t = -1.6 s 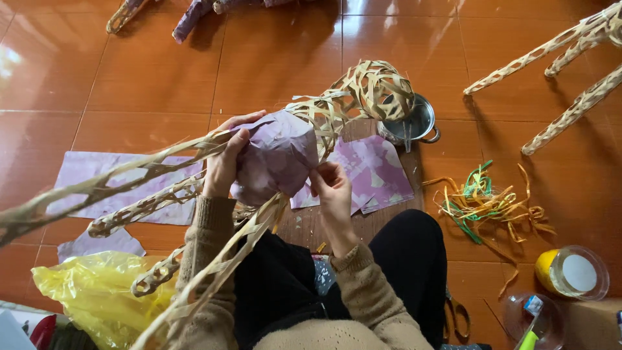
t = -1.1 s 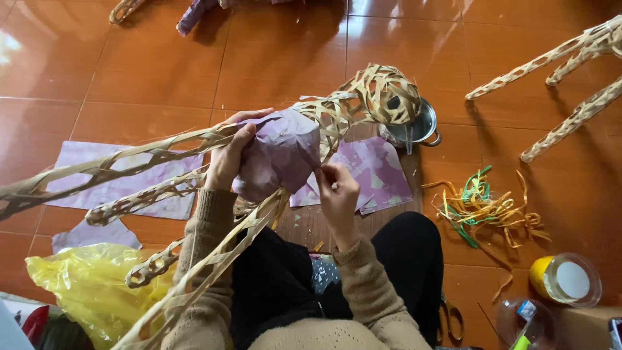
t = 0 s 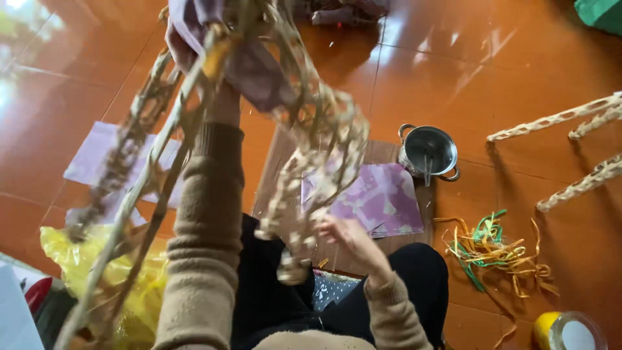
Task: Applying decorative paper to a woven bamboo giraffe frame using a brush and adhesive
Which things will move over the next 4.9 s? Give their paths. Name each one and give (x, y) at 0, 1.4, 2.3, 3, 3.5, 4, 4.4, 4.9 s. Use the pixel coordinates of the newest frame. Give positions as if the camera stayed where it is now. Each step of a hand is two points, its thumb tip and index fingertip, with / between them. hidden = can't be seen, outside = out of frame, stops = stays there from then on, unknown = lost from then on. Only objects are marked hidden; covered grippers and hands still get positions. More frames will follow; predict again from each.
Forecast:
woven bamboo giraffe frame with purple paper patch: (277, 97) (267, 86) (267, 86) (267, 86) (270, 100) (297, 152) (291, 148) (284, 145)
purple floral paper sheet: (345, 199) (355, 179) (338, 174) (331, 176) (342, 191) stops
left hand: (195, 50)/(206, 37) (266, 166)/(273, 174) (316, 174)/(316, 176) (313, 176)/(303, 166) (274, 155)/(272, 156) (282, 128)/(269, 136) (262, 141)/(262, 144) (254, 182)/(248, 181)
right hand: (334, 222)/(316, 228) (341, 217)/(345, 212) (434, 169)/(437, 168) (412, 172)/(421, 158) (351, 226)/(351, 214) (339, 247)/(338, 236) (339, 247)/(337, 237) (373, 229)/(376, 218)

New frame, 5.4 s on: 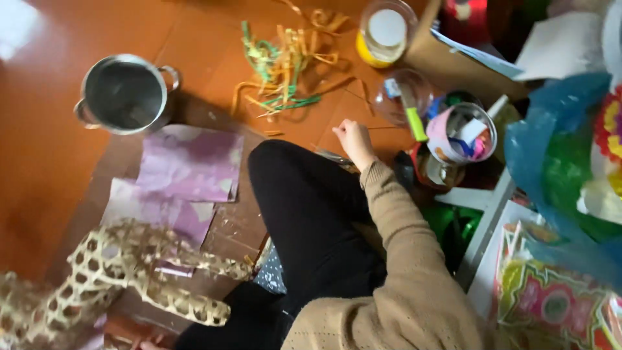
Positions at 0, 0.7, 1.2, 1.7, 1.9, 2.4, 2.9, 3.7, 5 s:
woven bamboo giraffe frame with purple paper patch: (73, 297) (73, 297) (79, 290) (77, 297) (79, 293) (84, 290) (85, 289) (74, 301) (69, 304)
thin bamboo strip: (381, 127) (311, 146) (228, 183) (77, 332) (82, 322) (82, 327) (78, 327) hidden hidden
left hand: (142, 332)/(138, 329) (150, 330)/(148, 326) outside/(52, 349) outside/(67, 336) (55, 348)/(73, 336) (65, 339)/(83, 331) (69, 335)/(88, 329) outside outside
right hand: (333, 129)/(340, 132) (306, 124)/(303, 122) (230, 196)/(226, 191) (84, 330)/(78, 334) (89, 322)/(85, 324) (87, 327)/(85, 328) (85, 327)/(80, 330) (79, 325)/(73, 332) (61, 338)/(56, 346)

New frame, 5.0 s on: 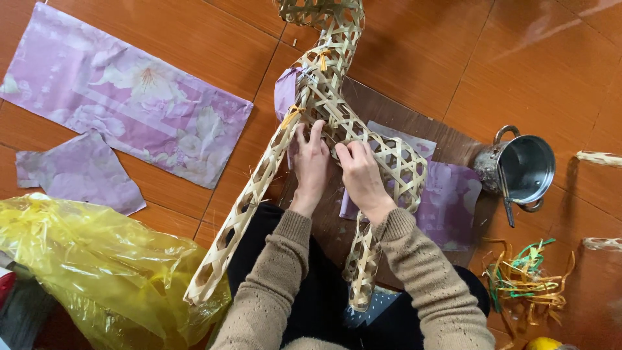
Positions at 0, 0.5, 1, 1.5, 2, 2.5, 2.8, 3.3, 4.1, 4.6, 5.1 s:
woven bamboo giraffe frame with purple paper patch: (347, 129) (345, 126) (351, 137) (337, 133) (337, 133) (337, 133) (337, 133) (352, 175) (317, 168) (341, 159) (331, 179)
left hand: (321, 144)/(325, 122) (318, 144)/(323, 122) (341, 178)/(350, 169) (316, 217)/(320, 207) unknown
right hand: (348, 153)/(338, 148) (345, 148)/(338, 149) (450, 264)/(451, 259) outside outside outside outside (458, 331)/(452, 326) (460, 337)/(457, 337) (513, 315)/(517, 310) (363, 209)/(363, 205)

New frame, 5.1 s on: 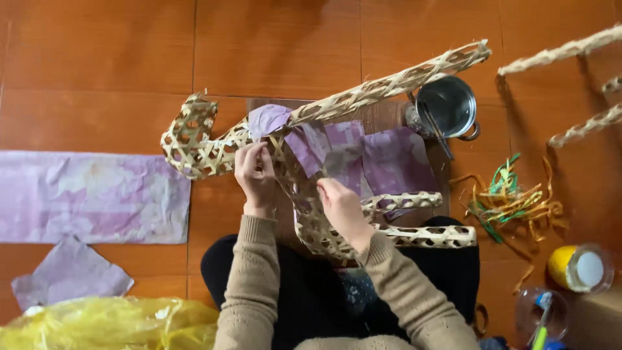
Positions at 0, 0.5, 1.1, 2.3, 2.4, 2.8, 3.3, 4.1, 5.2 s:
woven bamboo giraffe frame with purple paper patch: (292, 180) (308, 181) (302, 173) (299, 168) (300, 169) (300, 169) (308, 176) stops
left hand: (262, 146)/(266, 142) (285, 147)/(284, 142) (324, 191)/(307, 181) (316, 179)/(307, 184) (312, 177)/(307, 185) (310, 178)/(307, 185) (295, 148)/(290, 138) (295, 151)/(283, 130) (298, 147)/(281, 132)
right hand: (319, 190)/(317, 187) (335, 174)/(333, 167) (339, 210)/(335, 202) (334, 208)/(328, 204) (338, 214)/(330, 203) (332, 203)/(329, 192) (333, 211)/(330, 204) (330, 202)/(332, 197) (321, 189)/(320, 183)

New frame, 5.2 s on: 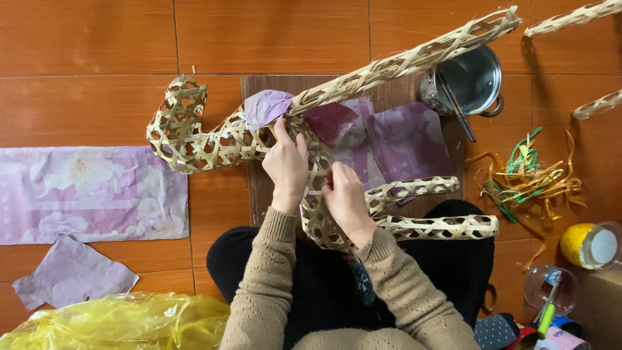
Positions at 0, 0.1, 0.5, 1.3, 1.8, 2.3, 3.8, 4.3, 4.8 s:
woven bamboo giraffe frame with purple paper patch: (313, 160) (313, 161) (313, 160) (313, 165) (316, 164) (314, 164) (319, 175) (318, 210) (289, 217)
left hand: (301, 137)/(283, 121) (302, 137)/(283, 122) (300, 136)/(286, 121) (303, 137)/(270, 112) (301, 137)/(279, 119) (301, 136)/(275, 124) (296, 109)/(289, 88) (314, 128)/(314, 112) (174, 119)/(153, 106)
right hand: (329, 184)/(328, 178) (328, 184)/(327, 178) (327, 187)/(328, 178) (326, 188)/(328, 186) (326, 186)/(328, 186) (326, 187)/(329, 186) (387, 288)/(377, 267) (428, 284)/(404, 261) (404, 319)/(383, 292)

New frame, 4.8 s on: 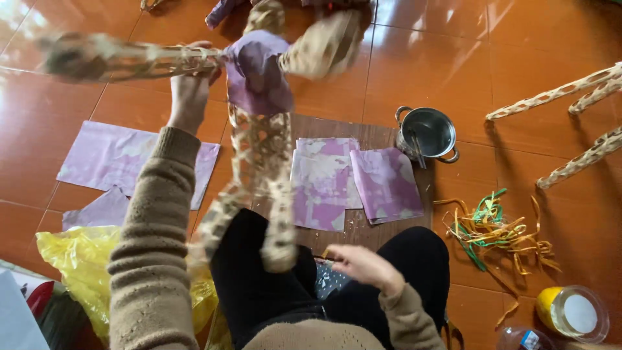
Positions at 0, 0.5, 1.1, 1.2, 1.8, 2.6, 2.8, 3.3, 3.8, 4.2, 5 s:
woven bamboo giraffe frame with purple paper patch: (260, 141) (242, 155) (264, 174) (259, 173) (275, 161) (273, 163) (272, 164) (280, 171) (270, 165) (275, 162) (284, 157)
left hand: (218, 61)/(212, 51) (259, 120)/(274, 108) (291, 139)/(298, 125) (279, 151)/(289, 130) (294, 154)/(295, 149) (297, 137)/(294, 114) (306, 141)/(315, 136) (319, 135)/(322, 133) (312, 173)/(315, 154) (315, 153)/(323, 153) (319, 169)/(319, 156)
right hand: (334, 266)/(323, 244) (325, 209)/(322, 186) (274, 214)/(271, 194) (271, 218)/(267, 200) (289, 197)/(288, 178) (309, 190)/(309, 155) (303, 181)/(309, 156) (303, 188)/(317, 156) (316, 192)/(314, 156) (315, 185)/(317, 150) (329, 143)/(331, 117)

